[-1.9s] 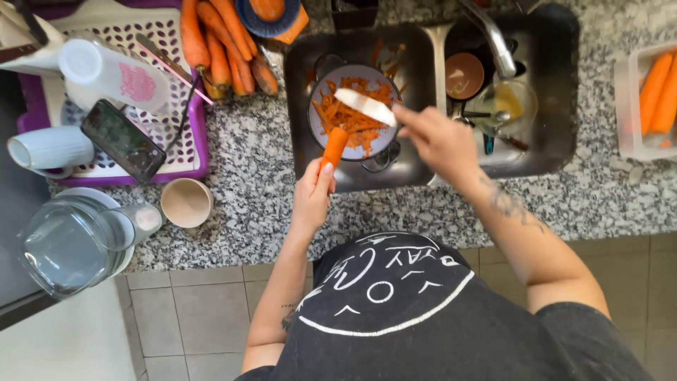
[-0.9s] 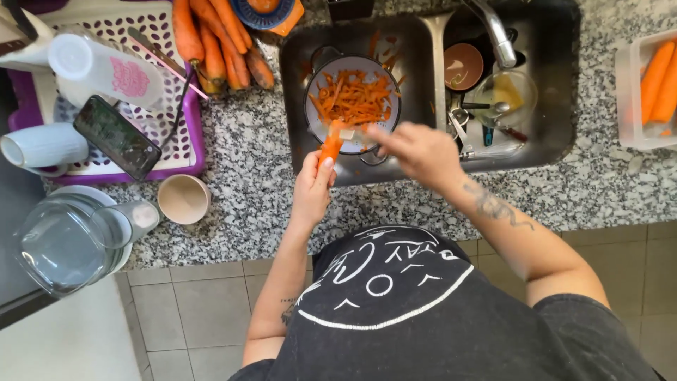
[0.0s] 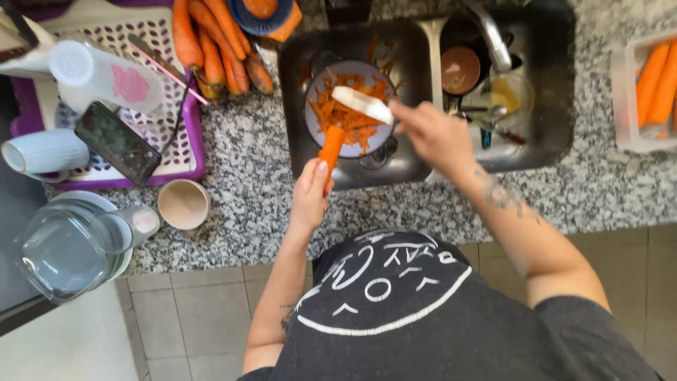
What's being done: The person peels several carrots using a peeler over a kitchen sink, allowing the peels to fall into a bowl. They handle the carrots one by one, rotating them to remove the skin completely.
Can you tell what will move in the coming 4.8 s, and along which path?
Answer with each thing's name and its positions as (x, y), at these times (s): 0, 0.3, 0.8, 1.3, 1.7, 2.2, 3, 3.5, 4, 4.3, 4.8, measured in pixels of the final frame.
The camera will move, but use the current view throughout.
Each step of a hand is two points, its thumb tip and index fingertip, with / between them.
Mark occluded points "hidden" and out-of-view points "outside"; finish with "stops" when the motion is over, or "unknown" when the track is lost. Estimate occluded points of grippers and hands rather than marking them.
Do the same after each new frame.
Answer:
knife-shaped peeler with dark handle: (378, 110) (380, 107) (356, 140) (393, 93) (371, 142) (368, 152) (447, 124) (444, 154) (440, 180) (439, 195) (321, 250)
short carrot: (330, 155) (331, 155) (328, 161) (335, 164) (360, 175) (357, 171) (405, 134) hidden hidden hidden hidden
left hand: (322, 163)/(336, 165) (322, 161)/(339, 165) (316, 159)/(339, 168) (323, 162)/(344, 177) (354, 179)/(359, 187) (356, 175)/(355, 179) (375, 150)/(370, 138) (329, 141)/(351, 109) (250, 108)/(246, 100) (276, 204)/(276, 199) (231, 297)/(232, 287)
right hand: (400, 126)/(387, 108) (401, 125)/(390, 105) (383, 154)/(369, 137) (408, 114)/(405, 90) (379, 188)/(381, 158) (368, 173)/(378, 172) (427, 125)/(438, 108) unknown

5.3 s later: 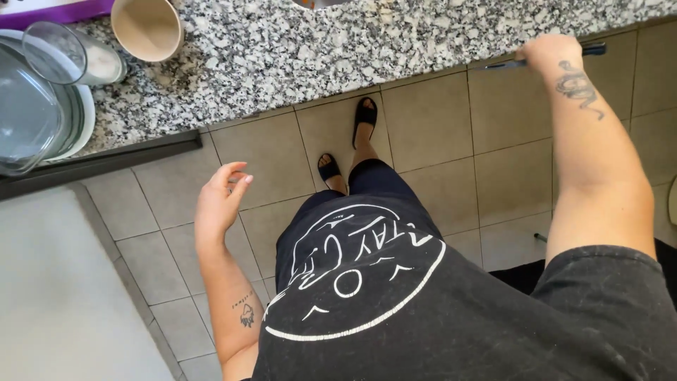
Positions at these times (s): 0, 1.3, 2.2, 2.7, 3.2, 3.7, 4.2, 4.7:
knife-shaped peeler with dark handle: (529, 60) outside outside outside outside outside outside outside
left hand: (247, 178)/(246, 167) outside unknown
right hand: (550, 59)/(517, 60) outside outside outside outside outside outside outside

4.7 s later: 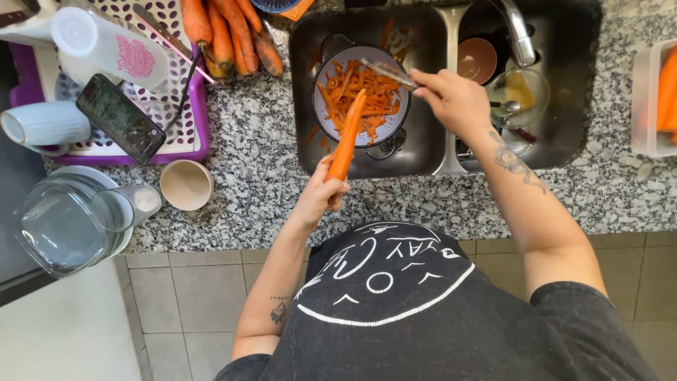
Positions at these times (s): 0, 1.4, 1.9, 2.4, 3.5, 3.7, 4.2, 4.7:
knife-shaped peeler with dark handle: (400, 78) (369, 147) (399, 89) (406, 91) (403, 83) (358, 163) (411, 79) (385, 104)
long curved carrot: (346, 143) (349, 134) (353, 132) (353, 137) (341, 130) (346, 127) (345, 137) (344, 139)
left hand: (348, 183)/(348, 156) (348, 178)/(341, 151) (346, 167)/(343, 149) (345, 172)/(341, 153) (341, 165)/(335, 147) (346, 163)/(340, 142) (340, 163)/(340, 147) (344, 171)/(340, 148)
right hand: (415, 94)/(412, 76) (390, 159)/(379, 139) (416, 109)/(412, 89) (419, 106)/(416, 89) (420, 105)/(415, 87) (380, 170)/(369, 149) (424, 98)/(420, 83) (402, 122)/(395, 106)

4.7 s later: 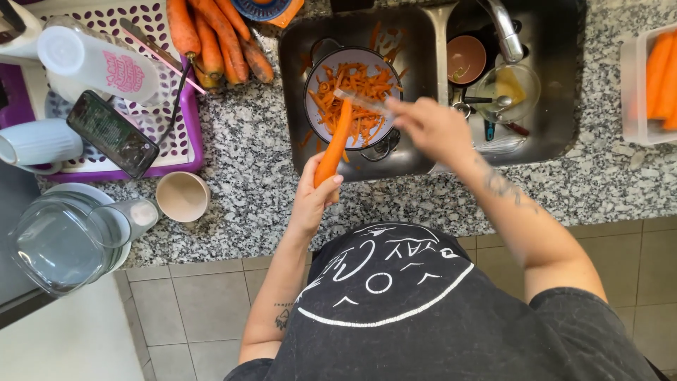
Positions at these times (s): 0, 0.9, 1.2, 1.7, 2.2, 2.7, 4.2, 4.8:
knife-shaped peeler with dark handle: (377, 107) (387, 88) (387, 93) (387, 85) (361, 135) (390, 91) (398, 69) (390, 84)
long curved carrot: (337, 144) (339, 139) (337, 132) (338, 133) (341, 133) (330, 129) (334, 131) (337, 134)
left hand: (339, 176)/(334, 153) (340, 177)/(332, 150) (334, 161)/(333, 140) (341, 175)/(334, 146) (340, 164)/(332, 142) (320, 158)/(331, 142) (336, 168)/(334, 147) (334, 170)/(331, 152)
right hand: (395, 123)/(387, 108) (403, 103)/(400, 85) (403, 112)/(399, 91) (404, 101)/(400, 85) (380, 150)/(372, 130) (406, 112)/(401, 93) (409, 86)/(406, 71) (405, 99)/(401, 82)

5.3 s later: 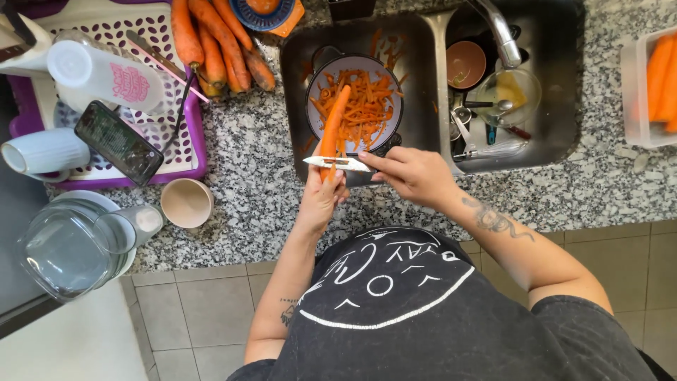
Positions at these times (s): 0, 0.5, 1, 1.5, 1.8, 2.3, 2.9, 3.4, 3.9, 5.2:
knife-shaped peeler with dark handle: (352, 164) (393, 81) (393, 81) (363, 117) (397, 77) (393, 83) (369, 147) (380, 133) (396, 98) (391, 95)
long curved carrot: (331, 132) (326, 139) (337, 136) (338, 139) (332, 137) (335, 144) (356, 153) (341, 151) (337, 158) (336, 162)
left hand: (342, 168)/(328, 139) (344, 174)/(329, 139) (340, 183)/(336, 144) (345, 180)/(340, 140) (336, 176)/(336, 141) (325, 175)/(335, 148) (350, 178)/(347, 155) (332, 162)/(345, 152) (328, 159)/(335, 143) (322, 156)/(347, 157)
right hand: (374, 172)/(363, 154) (409, 107)/(405, 87) (404, 105)/(400, 86) (382, 133)/(374, 114) (412, 102)/(410, 81) (405, 106)/(402, 87) (387, 161)/(382, 139) (394, 154)/(391, 131) (410, 118)/(406, 98) (402, 121)/(399, 99)

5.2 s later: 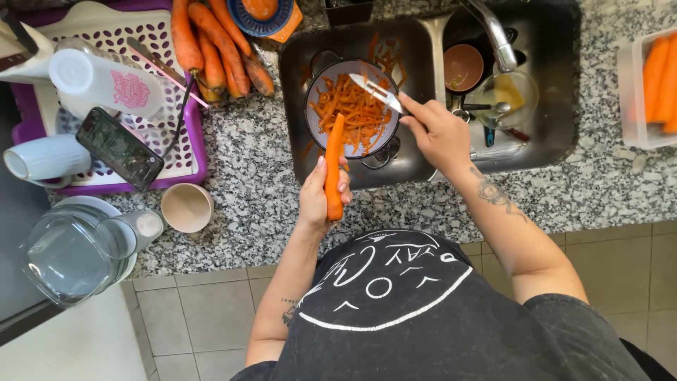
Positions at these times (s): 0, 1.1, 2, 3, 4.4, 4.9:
knife-shaped peeler with dark handle: (387, 98) (358, 144) (364, 157) (367, 139) (392, 122) (362, 146)
long curved carrot: (333, 165) (339, 178) (340, 178) (352, 178) (368, 168) (342, 143)
left hand: (320, 159)/(344, 160) (330, 162)/(355, 173) (331, 163)/(353, 176) (363, 181)/(357, 182) (350, 193)/(358, 165) (347, 160)/(345, 145)
right hand: (398, 123)/(395, 102) (383, 147)/(374, 129) (390, 163)/(379, 144) (369, 156)/(376, 148) (376, 142)/(372, 121) (385, 166)/(378, 142)

